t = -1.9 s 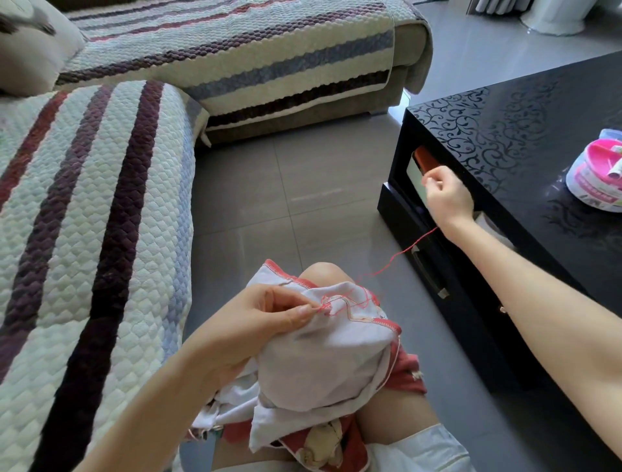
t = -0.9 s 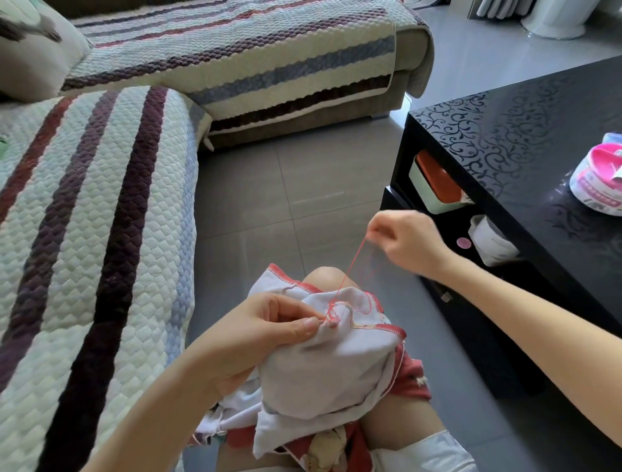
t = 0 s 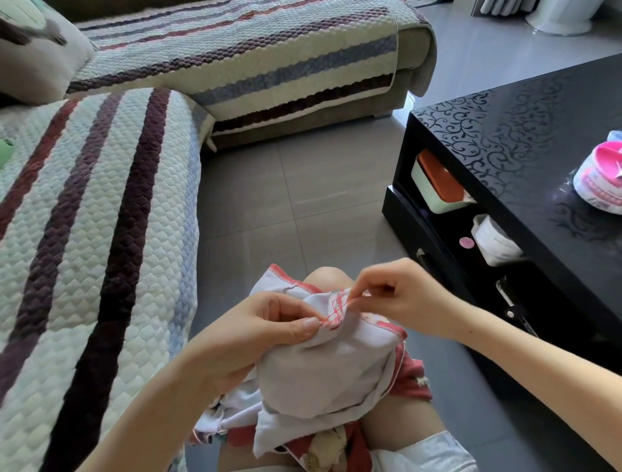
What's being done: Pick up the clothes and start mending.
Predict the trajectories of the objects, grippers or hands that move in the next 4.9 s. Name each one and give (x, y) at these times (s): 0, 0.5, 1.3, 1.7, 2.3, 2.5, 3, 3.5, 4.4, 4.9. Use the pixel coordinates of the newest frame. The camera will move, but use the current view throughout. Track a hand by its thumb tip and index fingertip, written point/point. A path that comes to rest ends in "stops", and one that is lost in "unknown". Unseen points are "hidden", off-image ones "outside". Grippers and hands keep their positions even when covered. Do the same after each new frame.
white and red garment: (319, 375) (321, 378) (320, 377) (323, 380) (327, 384) (325, 379) (326, 377) (322, 378) stops
sewing needle with red thread: (358, 295) (421, 150) (375, 294) (362, 306) (341, 324) (342, 327) (345, 333) (348, 340) (390, 342) hidden
left hand: (324, 328)/(335, 336) (329, 335)/(342, 341) (328, 326)/(327, 328) (342, 308)/(345, 312) (340, 309)/(336, 324) (339, 304)/(340, 319) (349, 308)/(348, 306) (349, 316)/(353, 329) (347, 304)/(350, 324) (347, 308)/(347, 331)
right hand: (345, 308)/(352, 307) (396, 170)/(406, 175) (347, 323)/(371, 321) (343, 305)/(347, 305) (348, 312)/(352, 317) (347, 309)/(350, 315) (344, 305)/(347, 305) (353, 305)/(360, 313) (351, 304)/(351, 306) (362, 304)/(365, 308)

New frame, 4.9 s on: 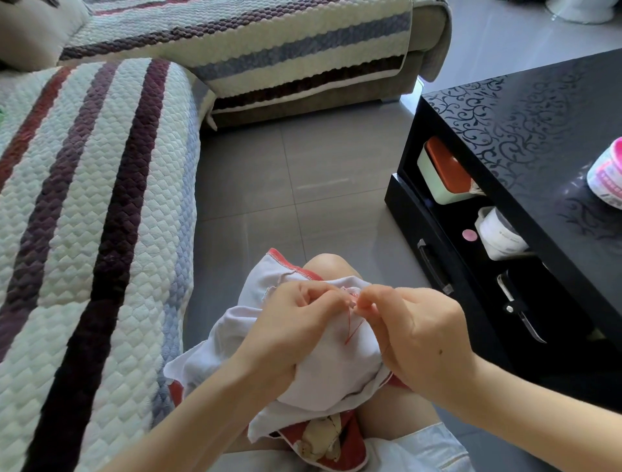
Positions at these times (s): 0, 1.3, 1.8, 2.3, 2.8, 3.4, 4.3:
sewing needle with red thread: hidden hidden (382, 247) (394, 275) (401, 279) (385, 284) (360, 291)
left hand: (349, 297)/(348, 321) (328, 274)/(345, 292) (339, 270)/(341, 300) (334, 280)/(333, 309) (341, 293)/(342, 305) (354, 295)/(347, 297) (344, 292)/(346, 290)
right hand: (365, 294)/(368, 298) (323, 298)/(333, 318) (347, 276)/(346, 289) (357, 291)/(376, 298) (368, 293)/(380, 302) (375, 279)/(384, 279) (374, 292)/(376, 304)

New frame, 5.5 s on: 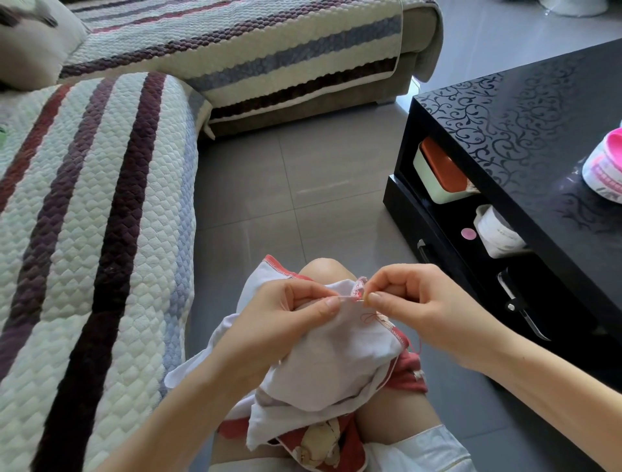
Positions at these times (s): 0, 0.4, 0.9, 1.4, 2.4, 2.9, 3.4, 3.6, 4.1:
white and red garment: (315, 364) (313, 364) (313, 364) (312, 367) (307, 368) (307, 373) (304, 373) stops
sewing needle with red thread: (352, 297) (353, 296) (352, 296) (342, 294) (328, 293) (410, 225) (335, 289) (338, 278) (369, 231)
left hand: (349, 302)/(350, 308) (346, 306)/(354, 312) (354, 303)/(352, 311) (349, 296)/(354, 301) (323, 306)/(338, 304) (324, 309)/(340, 307) (323, 308)/(338, 307) (326, 314)/(340, 312) (331, 324)/(342, 322)
right hand: (359, 295)/(360, 305) (365, 300)/(362, 308) (353, 302)/(362, 312) (340, 280)/(341, 287) (325, 291)/(322, 295) (417, 235)/(418, 235) (317, 293)/(326, 304) (327, 283)/(339, 295) (377, 229)/(383, 234)

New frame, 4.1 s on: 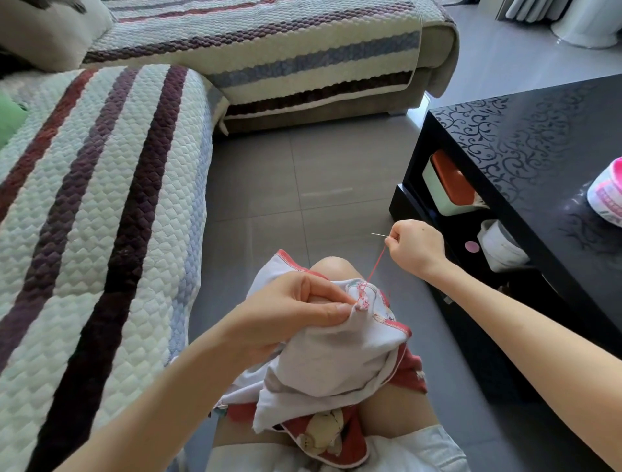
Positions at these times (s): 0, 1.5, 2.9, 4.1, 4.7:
sewing needle with red thread: (381, 235) (384, 293) (442, 268) (381, 293) (444, 233)
left hand: (352, 313)/(362, 313) (359, 317)/(353, 318) (329, 304)/(325, 307) (354, 303)/(356, 312) (343, 290)/(346, 300)
right hand: (389, 232)/(394, 239) (364, 311)/(368, 319) (396, 282)/(404, 285) (394, 296)/(388, 305) (456, 232)/(449, 238)

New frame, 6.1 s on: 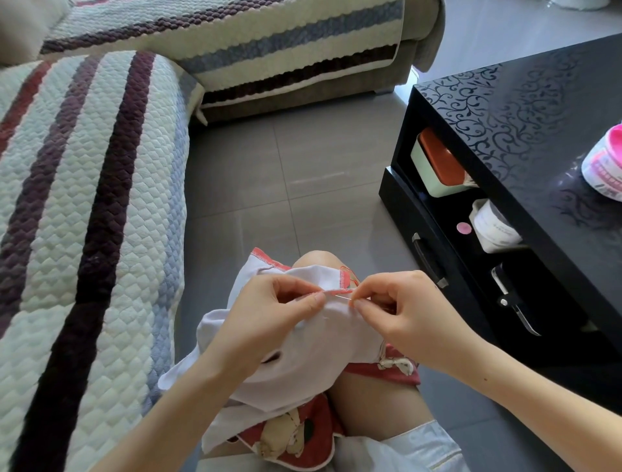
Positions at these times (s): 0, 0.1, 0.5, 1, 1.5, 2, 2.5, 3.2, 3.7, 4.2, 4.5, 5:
white and red garment: (301, 360) (301, 360) (301, 360) (301, 362) (300, 362) (296, 362) (294, 368) (293, 375) (295, 371) (287, 375) (289, 371) (291, 372)
sewing needle with red thread: (342, 297) (342, 297) (342, 299) (343, 299) (340, 299) (349, 296) (332, 301) (445, 180) (330, 308) (429, 237) (331, 301) (352, 251)
left hand: (325, 293)/(335, 296) (325, 293)/(335, 297) (332, 297)/(338, 298) (331, 297)/(336, 304) (331, 304)/(340, 312) (338, 298)/(343, 309) (346, 299)/(353, 306) (326, 336)/(332, 333) (316, 328)/(331, 326) (317, 340)/(332, 337) (318, 329)/(333, 327) (320, 335)/(334, 334)
right hand: (358, 300)/(350, 311) (358, 301)/(350, 312) (356, 301)/(351, 314) (355, 298)/(350, 311) (351, 303)/(346, 309) (356, 300)/(366, 309) (333, 286)/(333, 293) (447, 185)/(440, 188) (322, 314)/(332, 320) (440, 244)/(443, 242) (319, 309)/(319, 312) (348, 252)/(354, 262)

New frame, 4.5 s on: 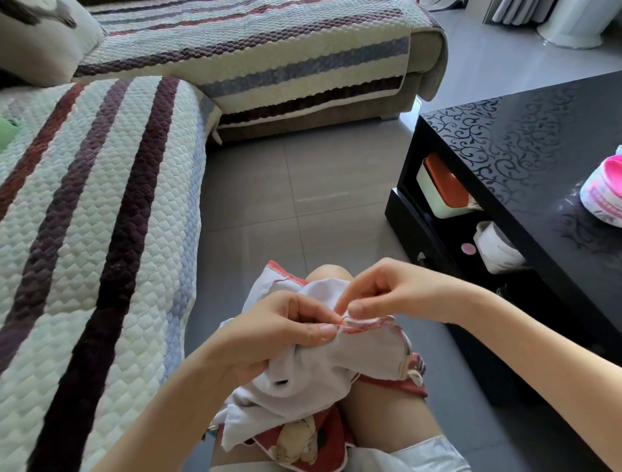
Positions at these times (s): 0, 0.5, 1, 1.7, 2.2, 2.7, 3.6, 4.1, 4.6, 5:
sewing needle with red thread: (348, 309) (364, 266) (368, 318) (351, 330) (349, 333) (350, 329) (354, 316) (344, 317) (463, 183) (341, 305)
left hand: (339, 334)/(352, 333) (340, 339)/(353, 339) (338, 338)/(343, 340) (337, 325)/(343, 335) (340, 329)/(346, 336) (343, 325)/(349, 336) (354, 321)/(361, 331) (347, 314)/(350, 326) (318, 332)/(333, 334) (328, 337)/(340, 337)
right hand: (337, 316)/(336, 321) (360, 267)/(366, 277) (346, 332)/(358, 337) (369, 332)/(368, 343) (366, 337)/(369, 347) (364, 331)/(356, 340) (356, 319)/(358, 324) (353, 311)/(347, 321) (467, 184)/(456, 185) (335, 307)/(337, 312)

